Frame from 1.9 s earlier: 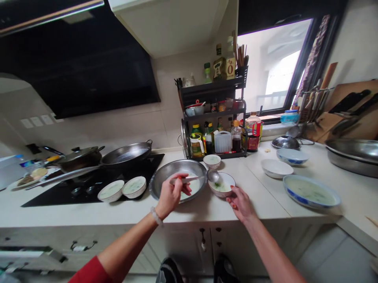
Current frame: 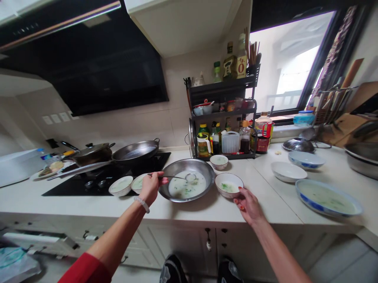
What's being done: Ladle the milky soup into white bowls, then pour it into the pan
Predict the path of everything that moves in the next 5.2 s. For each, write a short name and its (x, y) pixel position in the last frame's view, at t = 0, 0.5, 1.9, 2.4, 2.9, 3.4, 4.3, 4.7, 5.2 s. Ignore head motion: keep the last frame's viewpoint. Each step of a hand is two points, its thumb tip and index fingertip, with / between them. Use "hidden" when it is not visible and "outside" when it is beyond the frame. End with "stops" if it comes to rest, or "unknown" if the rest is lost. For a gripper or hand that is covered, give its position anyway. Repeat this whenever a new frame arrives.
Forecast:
small metal ladle: (179, 178) (178, 176) (204, 176) (175, 181) (178, 177) (174, 178) (179, 178) (187, 172) (209, 178)
left hand: (159, 174)/(164, 173) (158, 172)/(163, 171) (182, 172)/(187, 172) (161, 176)/(165, 176) (165, 174)/(169, 174) (158, 175)/(162, 174) (158, 174)/(163, 173) (166, 168)/(171, 167) (197, 175)/(202, 175)

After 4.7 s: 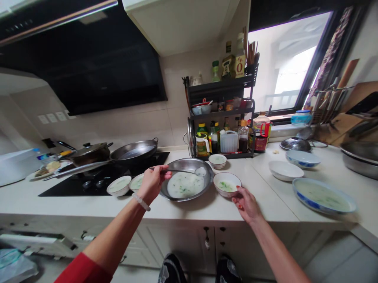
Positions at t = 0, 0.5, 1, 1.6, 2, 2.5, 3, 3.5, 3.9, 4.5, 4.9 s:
small metal ladle: (185, 171) (208, 178) (201, 175) (168, 181) (174, 180) (177, 179) (179, 178) (181, 175) (192, 170) (215, 182) (184, 172)
left hand: (164, 168)/(169, 167) (196, 174)/(200, 174) (181, 173)/(184, 172) (159, 178)/(162, 177) (157, 178)/(162, 176) (155, 175)/(161, 175) (157, 174)/(163, 173) (160, 171)/(165, 170) (172, 165)/(176, 165) (203, 193)/(210, 190) (165, 171)/(168, 170)

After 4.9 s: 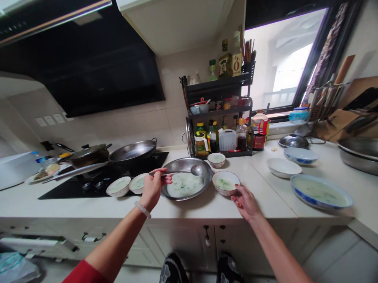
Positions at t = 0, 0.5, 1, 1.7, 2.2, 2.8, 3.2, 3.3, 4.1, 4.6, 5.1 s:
small metal ladle: (182, 171) (170, 181) (174, 179) (175, 180) (176, 180) (186, 170) (205, 172) (206, 174) (177, 174) (174, 181) (177, 179)
left hand: (163, 171)/(167, 170) (157, 178)/(161, 178) (155, 176)/(160, 175) (155, 176)/(160, 175) (156, 176)/(161, 175) (164, 167)/(169, 166) (189, 168)/(192, 168) (195, 174)/(198, 173) (160, 172)/(163, 171) (158, 178)/(162, 176) (155, 176)/(160, 175)

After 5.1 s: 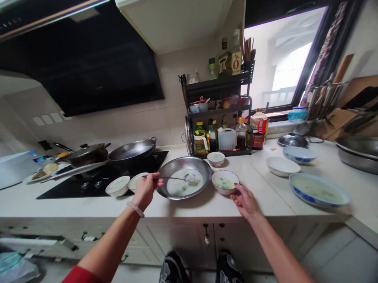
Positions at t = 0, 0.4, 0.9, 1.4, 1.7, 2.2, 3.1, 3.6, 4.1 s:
small metal ladle: (177, 178) (177, 177) (178, 177) (189, 169) (205, 174) (204, 175) (174, 180) (176, 178) (174, 176)
left hand: (155, 175)/(160, 174) (156, 175)/(160, 173) (157, 174)/(162, 172) (167, 166)/(172, 165) (187, 167)/(190, 168) (190, 176)/(193, 174) (158, 178)/(162, 175) (155, 175)/(160, 174) (157, 175)/(160, 173)

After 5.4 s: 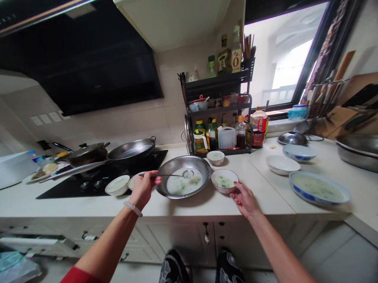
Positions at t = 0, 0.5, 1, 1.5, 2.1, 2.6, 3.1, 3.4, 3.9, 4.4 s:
small metal ladle: (175, 175) (175, 175) (176, 174) (193, 169) (210, 176) (181, 168) (168, 181) (174, 182) (175, 180) (170, 179)
left hand: (153, 173)/(158, 172) (153, 173)/(158, 172) (154, 171)/(159, 169) (171, 164)/(175, 163) (197, 183)/(203, 180) (162, 169)/(167, 168) (156, 178)/(159, 178) (153, 177)/(157, 177) (156, 177)/(159, 175) (157, 178)/(160, 176)

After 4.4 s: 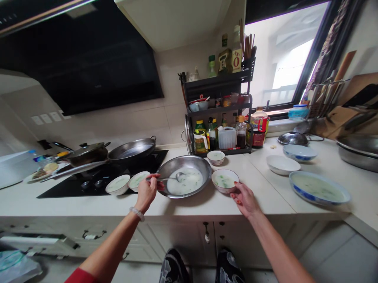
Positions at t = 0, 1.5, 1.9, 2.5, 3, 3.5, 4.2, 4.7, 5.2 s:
small metal ladle: (170, 178) (176, 176) (174, 176) (174, 176) (175, 175) (176, 175) (199, 170) (207, 175) (183, 168)
left hand: (157, 178)/(160, 176) (153, 173)/(158, 172) (155, 173)/(159, 171) (153, 173)/(157, 171) (153, 173)/(158, 171) (154, 172)/(158, 171) (178, 165)/(182, 164) (193, 178)/(197, 176) (161, 170)/(165, 168)

